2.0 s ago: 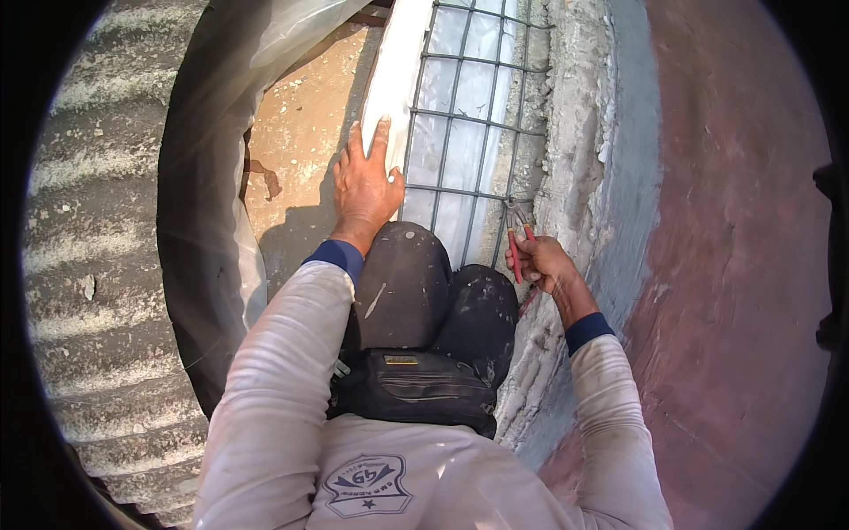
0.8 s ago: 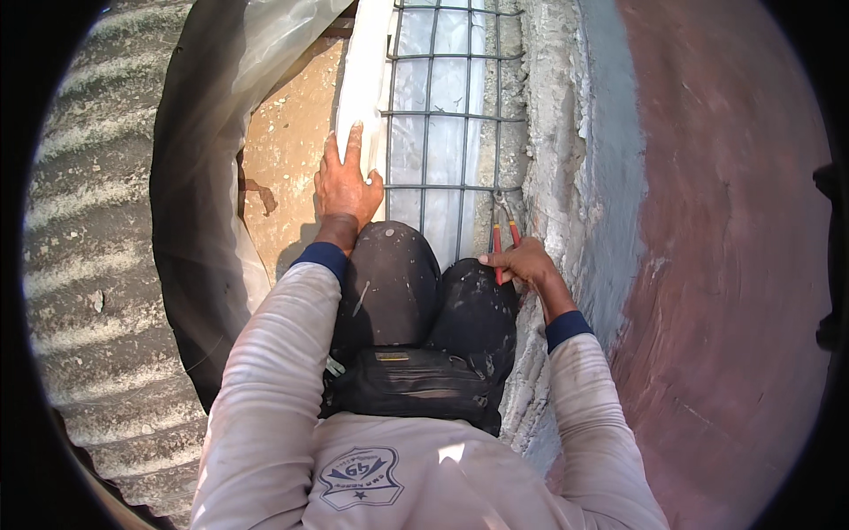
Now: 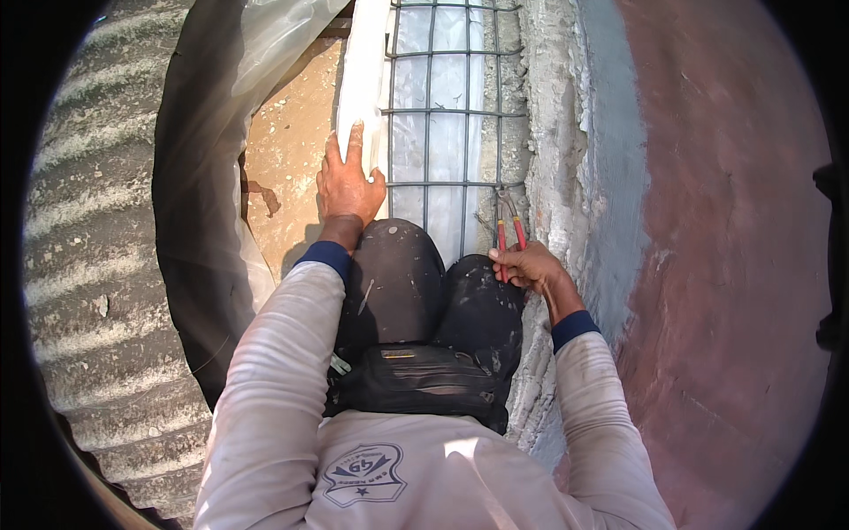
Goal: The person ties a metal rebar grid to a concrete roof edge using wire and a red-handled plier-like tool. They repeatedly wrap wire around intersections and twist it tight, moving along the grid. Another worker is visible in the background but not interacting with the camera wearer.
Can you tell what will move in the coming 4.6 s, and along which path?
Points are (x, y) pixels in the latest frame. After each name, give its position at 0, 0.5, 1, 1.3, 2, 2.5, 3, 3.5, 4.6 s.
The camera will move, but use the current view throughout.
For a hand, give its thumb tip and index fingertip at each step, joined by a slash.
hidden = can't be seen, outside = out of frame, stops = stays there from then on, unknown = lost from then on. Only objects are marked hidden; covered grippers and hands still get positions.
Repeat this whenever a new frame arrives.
red-handled pliers: (509, 229) (516, 228) (495, 224) (497, 222) (503, 224) (511, 222) (461, 262) (499, 248) (497, 201)
left hand: (372, 171)/(356, 122) (373, 171)/(356, 122) (371, 170)/(354, 122) (367, 170)/(350, 122) (363, 168)/(347, 120) (368, 159)/(344, 116) (412, 196)/(404, 190) (322, 126)/(319, 134) (492, 240)/(499, 225)
right hand: (496, 252)/(499, 257) (521, 231)/(508, 243) (475, 235)/(473, 244) (481, 231)/(478, 234) (494, 234)/(479, 248) (507, 241)/(489, 220) (456, 309)/(452, 262) (486, 287)/(501, 249) (464, 314)/(471, 316)

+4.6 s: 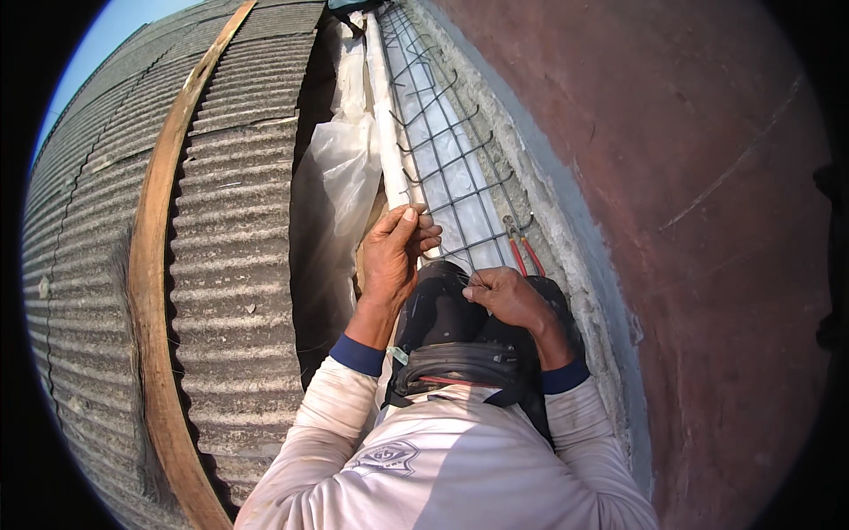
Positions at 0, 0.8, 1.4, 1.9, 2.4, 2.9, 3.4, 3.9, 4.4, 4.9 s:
thin piece of tie wire: (448, 258) (476, 221) (478, 253) (482, 254) (471, 254) (468, 256) (471, 254) (468, 254) (471, 256) (464, 259)
left hand: (410, 211)/(422, 209) (454, 206)/(454, 212) (460, 262)/(463, 261) (461, 263)/(463, 267) (456, 264)/(458, 265) (454, 264)/(456, 265) (457, 264)/(458, 264) (457, 267)/(462, 263) (457, 261)/(458, 257) (451, 261)/(448, 256)
right hand: (467, 293)/(482, 300) (494, 229)/(486, 225) (503, 246)/(506, 249) (503, 246)/(505, 247) (490, 238)/(490, 242) (484, 244)/(485, 248) (486, 243)/(487, 248) (483, 241)/(483, 245) (490, 251)/(492, 253) (484, 261)/(484, 265)

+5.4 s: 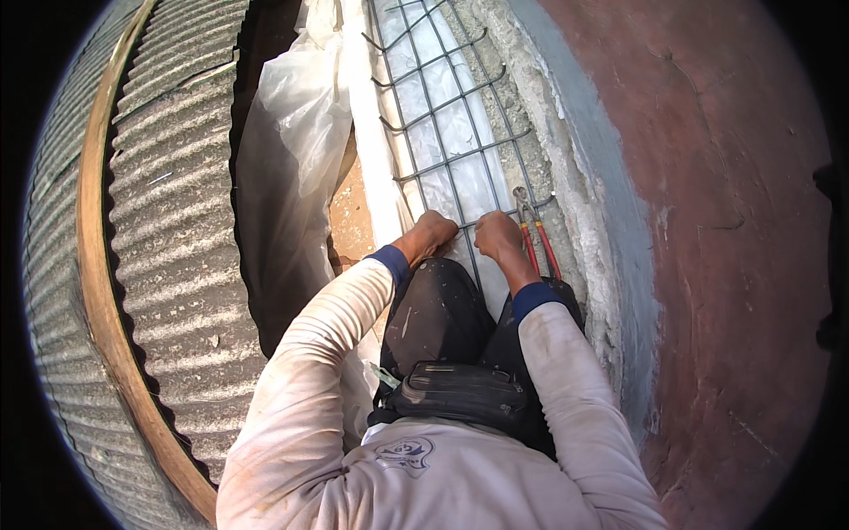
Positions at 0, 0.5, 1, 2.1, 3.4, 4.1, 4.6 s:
thin piece of tie wire: (466, 229) (465, 231) (464, 233) (467, 205) (464, 222) stops
left hand: (451, 233)/(448, 241) (453, 234)/(452, 240) (443, 248)/(452, 248) (463, 202)/(459, 194) (453, 213)/(449, 212) (452, 214)/(445, 210) (455, 222)/(449, 222)
right hand: (483, 231)/(484, 231) (481, 235)/(478, 230) (476, 231)/(476, 231) (472, 219)/(471, 211) (475, 213)/(482, 203) (481, 225)/(477, 220) (474, 228)/(468, 221)

